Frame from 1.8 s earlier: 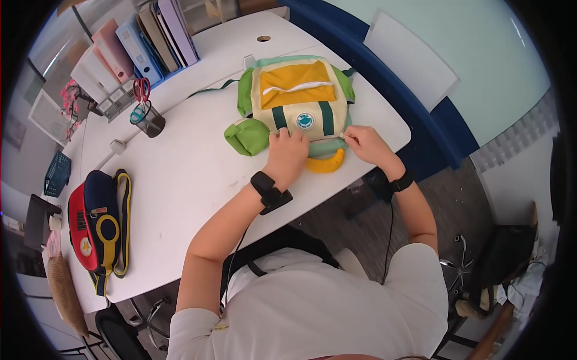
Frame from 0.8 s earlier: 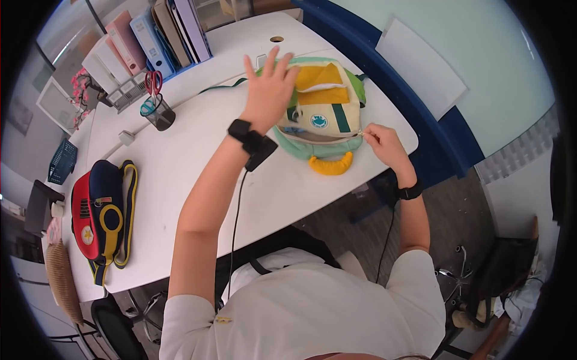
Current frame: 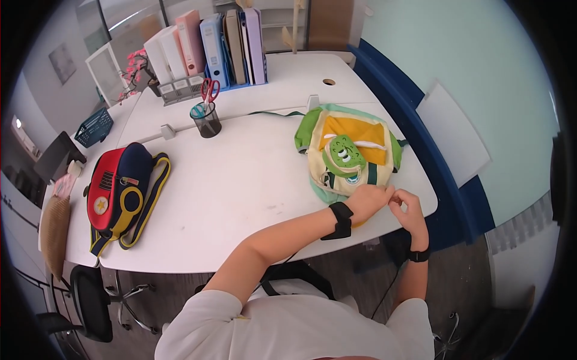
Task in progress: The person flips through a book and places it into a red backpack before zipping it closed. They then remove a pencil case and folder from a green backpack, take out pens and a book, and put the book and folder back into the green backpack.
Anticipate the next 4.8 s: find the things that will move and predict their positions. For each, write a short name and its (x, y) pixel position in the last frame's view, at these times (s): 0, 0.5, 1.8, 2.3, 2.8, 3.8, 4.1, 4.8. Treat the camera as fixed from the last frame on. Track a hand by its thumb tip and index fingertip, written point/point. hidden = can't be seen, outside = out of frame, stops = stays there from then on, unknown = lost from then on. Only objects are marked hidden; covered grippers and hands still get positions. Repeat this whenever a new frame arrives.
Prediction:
green and cream backpack with yellow pocket: (352, 155) (349, 154) (353, 156) (354, 158) (351, 161) (317, 163) (271, 163) (257, 164)
left hand: (384, 201)/(386, 193) (376, 193)/(377, 182) (326, 174)/(325, 169) (308, 159)/(304, 155) (307, 156)/(304, 152) (285, 190)/(280, 185) (239, 195)/(234, 192) (150, 180)/(144, 164)
right hand: (393, 203)/(392, 201) (379, 193)/(380, 185) (352, 191)/(357, 190) (363, 194)/(368, 195) (368, 204)/(372, 200) (345, 196)/(351, 166) (303, 189)/(308, 169) (294, 152)/(306, 147)

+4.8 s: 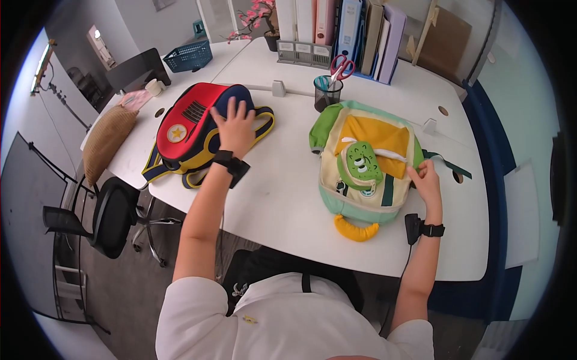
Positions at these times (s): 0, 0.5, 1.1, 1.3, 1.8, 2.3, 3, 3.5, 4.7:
left hand: (250, 131)/(250, 111) (232, 126)/(232, 107) (322, 160)/(321, 160) (318, 158)/(315, 159) (335, 212)/(331, 211) (346, 207)/(340, 206) (343, 202)/(346, 198) (351, 199)/(350, 193) (398, 159)/(398, 152)
right hand: (408, 169)/(418, 169) (406, 171)/(413, 154) (406, 171)/(412, 154) (406, 171)/(412, 154) (406, 171)/(412, 154) (369, 207)/(368, 191) (356, 207)/(357, 203) (416, 206)/(419, 203) (426, 174)/(427, 173)

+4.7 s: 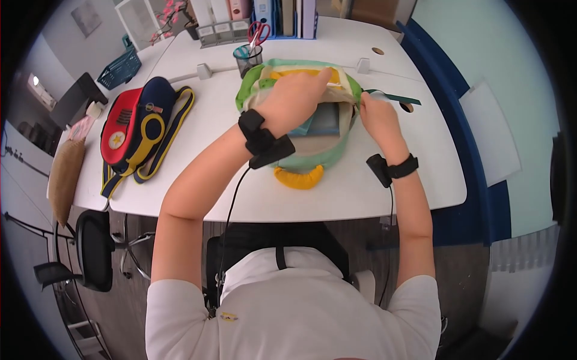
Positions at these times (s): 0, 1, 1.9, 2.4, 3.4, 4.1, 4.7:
green and cream backpack with yellow pocket: (302, 117) (296, 114) (296, 114) (262, 106) stops
translucent teal pencil case: (304, 126) hidden (353, 87) (274, 76) (273, 89) (284, 88) (288, 90)
bunch of pens and pencils: hidden hidden (351, 91) hidden hidden (277, 96) (281, 99)
left hand: (318, 90)/(317, 84) (261, 117)/(264, 88) (274, 105)/(267, 79) (276, 74)/(288, 70) (268, 87)/(277, 82) (248, 84)/(272, 81) (263, 91)/(262, 82)
right hand: (362, 104)/(363, 102) (307, 139)/(302, 122) (393, 127)/(386, 87) (296, 128)/(275, 96) (277, 97)/(279, 68) (315, 71)/(307, 63) (315, 72)/(311, 52)

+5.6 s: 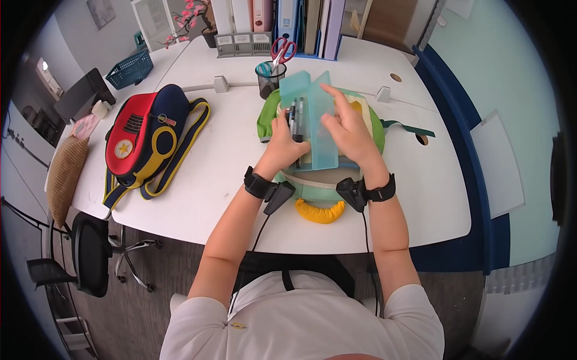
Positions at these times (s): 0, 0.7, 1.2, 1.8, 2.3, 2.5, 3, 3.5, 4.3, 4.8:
green and cream backpack with yellow pocket: (320, 153) (320, 153) (320, 153) (320, 153) (320, 153) (320, 153) (320, 153) (320, 153) (320, 153) (333, 155)
translucent teal pencil case: (307, 121) (303, 125) (310, 123) (301, 126) (308, 126) (314, 125) (317, 123) (321, 121) (420, 130) (417, 159)
bunch of pens and pencils: (296, 126) (283, 125) (274, 129) (280, 126) (266, 129) (254, 126) (235, 130) (236, 135) (242, 134) (239, 140)
left hand: (306, 142)/(284, 110) (294, 138)/(274, 107) (286, 132)/(281, 114) (292, 141)/(273, 110) (275, 132)/(277, 118) (266, 130)/(262, 121) (237, 134)/(232, 125) (232, 131)/(223, 117) (235, 131)/(232, 116) (302, 145)/(299, 128)
right hand: (325, 117)/(324, 88) (322, 121)/(323, 92) (340, 113)/(341, 87) (321, 127)/(324, 95) (343, 117)/(342, 91) (350, 114)/(350, 88) (353, 114)/(353, 87) (357, 113)/(357, 85) (445, 131)/(450, 115) (433, 149)/(433, 140)

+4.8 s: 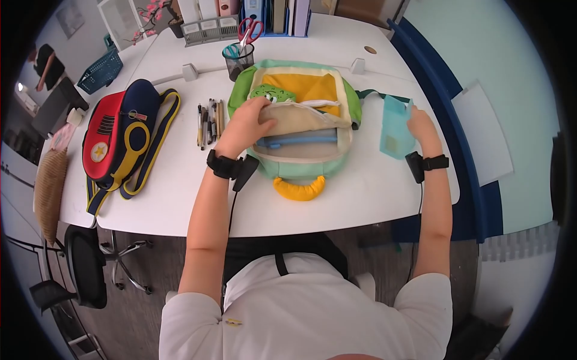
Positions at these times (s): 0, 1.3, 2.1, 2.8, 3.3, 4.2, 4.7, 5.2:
green and cream backpack with yellow pocket: (298, 121) (290, 124) (285, 122) (294, 116) (295, 114) (286, 122) stops
translucent teal pencil case: (398, 128) (393, 124) (393, 124) (393, 124) (393, 121) (301, 115) (336, 110) (403, 130)
blue mesh zipper folder: (299, 139) (299, 139) (286, 131) (324, 155) (328, 165) (328, 165) (328, 165) (329, 160)
left hand: (273, 121)/(269, 105) (268, 105)/(265, 99) (274, 111)/(267, 80) (298, 160)/(306, 120) (296, 165)/(304, 125) (305, 114)/(306, 96) (293, 105)/(307, 103) (286, 162)/(301, 153)
right hand: (413, 117)/(413, 108) (336, 150)/(336, 146) (324, 127)/(315, 120) (362, 158)/(346, 148) (388, 129)/(397, 114) (309, 134)/(311, 96) (376, 101)/(367, 92) (423, 123)/(424, 112)

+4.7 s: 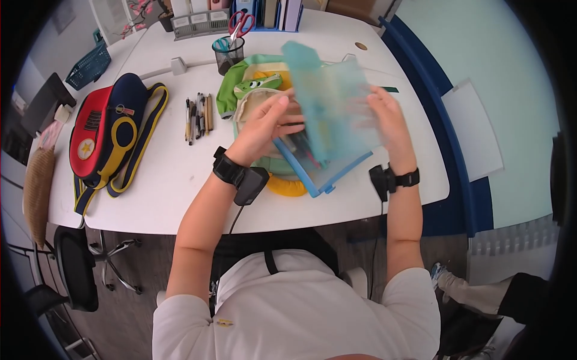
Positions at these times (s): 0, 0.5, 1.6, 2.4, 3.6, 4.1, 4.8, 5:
translucent teal pencil case: (330, 103) (394, 125) (388, 120) stops
blue mesh zipper folder: (323, 160) (322, 153) (370, 147) (349, 91) (293, 119) (298, 118) (277, 94) (272, 86)
left hand: (286, 98)/(300, 97) (277, 156)/(293, 147) (274, 136)/(298, 111) (290, 116)/(291, 104) (262, 91)/(253, 69) (259, 89)/(255, 78) (209, 79)/(209, 74) (196, 80)/(195, 75)
right hand: (369, 95)/(360, 87) (413, 118)/(414, 108) (420, 85)/(405, 84) (402, 44)/(397, 43) (263, 74)/(260, 67) (278, 69)/(280, 67) (367, 84)/(368, 78) (349, 106)/(342, 98)

